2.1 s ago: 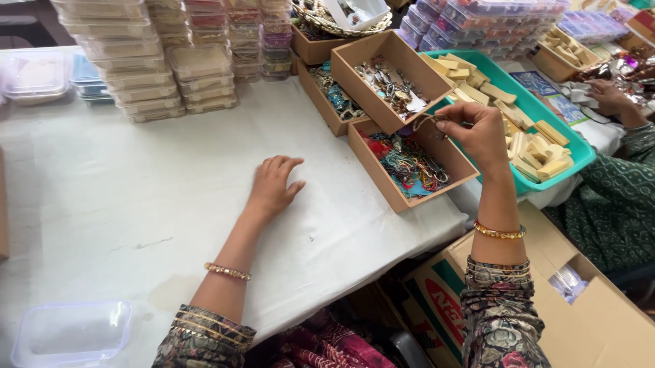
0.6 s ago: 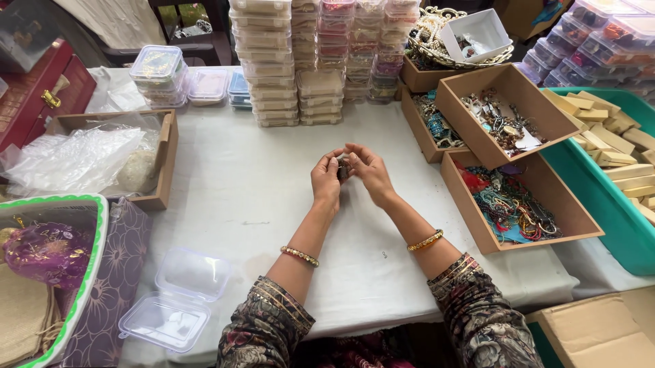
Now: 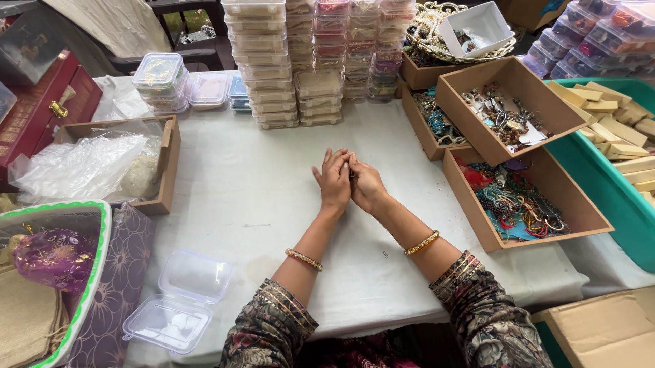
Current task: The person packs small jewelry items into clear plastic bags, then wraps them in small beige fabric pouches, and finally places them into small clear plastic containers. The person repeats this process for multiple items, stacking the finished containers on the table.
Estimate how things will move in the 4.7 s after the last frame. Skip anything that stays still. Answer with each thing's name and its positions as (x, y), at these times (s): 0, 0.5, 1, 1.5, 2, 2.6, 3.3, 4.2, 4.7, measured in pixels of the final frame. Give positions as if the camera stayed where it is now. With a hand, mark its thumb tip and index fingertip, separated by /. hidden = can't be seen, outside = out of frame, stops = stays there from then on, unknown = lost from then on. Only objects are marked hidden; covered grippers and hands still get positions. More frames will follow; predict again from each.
dark pendant necklace on a cord: (352, 174) (355, 162) (335, 168) (338, 169) (343, 167) (346, 169) (339, 179) stops
beige fabric drawstring pouch: (28, 317) (28, 317) (28, 317) (28, 317) (28, 317) (28, 317) (28, 317) (28, 317) outside
left hand: (345, 162)/(353, 154) (357, 175)/(353, 150) (336, 160)/(335, 158) (329, 164)/(337, 158) (332, 164)/(339, 155) (318, 163)/(325, 149) (33, 202)/(36, 175) (11, 283)/(2, 258) outside
right hand: (355, 155)/(338, 156) (372, 143)/(350, 146) (340, 166)/(329, 156) (342, 168)/(330, 159) (345, 163)/(333, 156) (343, 167)/(333, 161) (335, 178)/(326, 173) stops

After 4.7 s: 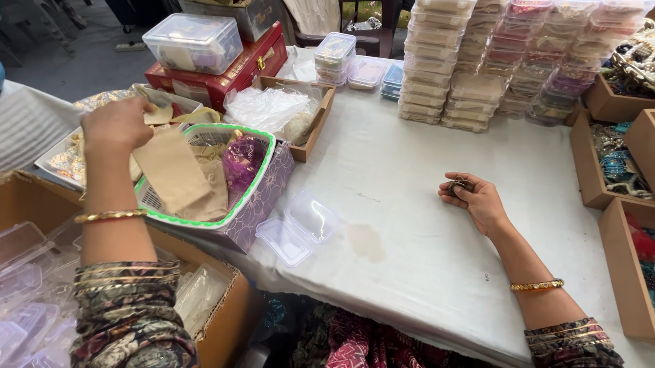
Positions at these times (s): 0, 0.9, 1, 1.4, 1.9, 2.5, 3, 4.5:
dark pendant necklace on a cord: (460, 186) (459, 184) (459, 184) (476, 181) (477, 179) (492, 177) (475, 178) (485, 179)
small clear plastic bag: hidden (258, 78) (298, 61) (455, 132) (459, 149) (451, 145) (461, 166) (463, 166)
beige fabric drawstring pouch: (171, 169) (197, 183) stops
left hand: (155, 129)/(158, 114) (255, 75)/(255, 69) (283, 52)/(286, 44) (436, 119)/(443, 105) (445, 145)/(455, 145) (436, 146)/(442, 129) (465, 165)/(463, 144) (468, 165)/(469, 170)
right hand: (456, 183)/(446, 176) (455, 183)/(443, 174) (455, 183)/(444, 174) (473, 178)/(463, 168) (473, 167)/(467, 171) (482, 170)/(478, 170) (481, 176)/(469, 167) (469, 175)/(468, 172)

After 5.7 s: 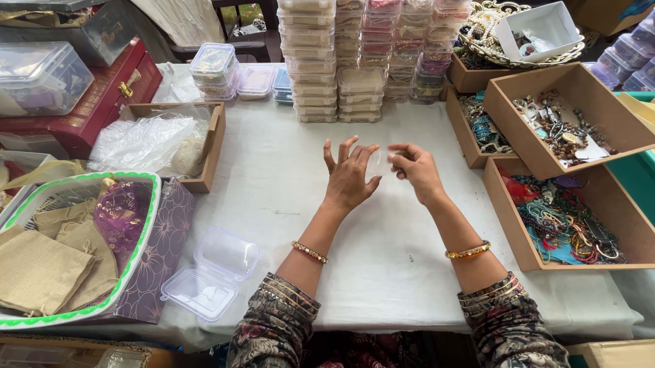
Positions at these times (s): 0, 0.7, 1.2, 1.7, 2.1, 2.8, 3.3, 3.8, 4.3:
dark pendant necklace on a cord: (399, 158) (395, 160) (390, 159) (380, 161) (376, 161) (372, 177) (371, 171) stops
left hand: (379, 178)/(377, 148) (386, 183)/(378, 154) (386, 182)/(379, 154) (385, 179)/(376, 152) (385, 175)/(372, 138) (385, 164)/(361, 130) (371, 152)/(369, 152) (367, 147)/(376, 142) (372, 150)/(373, 154)
right hand: (392, 156)/(389, 149) (394, 160)/(398, 136) (388, 162)/(393, 147) (389, 162)/(390, 149) (402, 150)/(395, 137) (383, 169)/(379, 140) (385, 158)/(387, 148) (384, 158)/(385, 146) (381, 162)/(383, 158)

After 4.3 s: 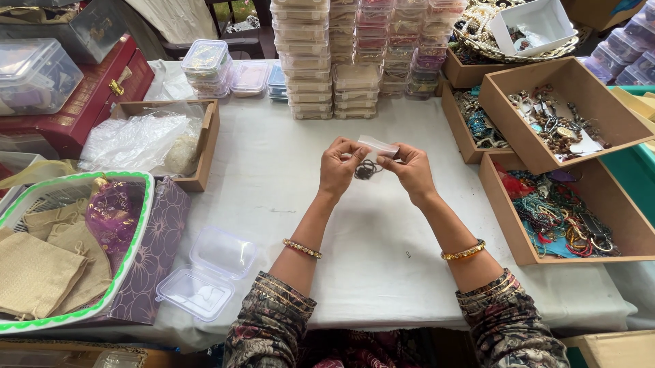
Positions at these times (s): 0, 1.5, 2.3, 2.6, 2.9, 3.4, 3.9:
dark pendant necklace on a cord: (365, 170) (354, 164) (350, 165) (363, 167) (368, 169) stops
left hand: (367, 147)/(369, 152) (356, 165)/(357, 154) (358, 160)/(358, 149) (362, 166)/(361, 149) (366, 170)/(369, 160) (365, 168)/(367, 159) (362, 154)/(362, 158)
right hand: (377, 159)/(378, 155) (376, 175)/(378, 156) (389, 158)/(391, 159) (380, 158)/(380, 147) (378, 162)/(382, 154) stops

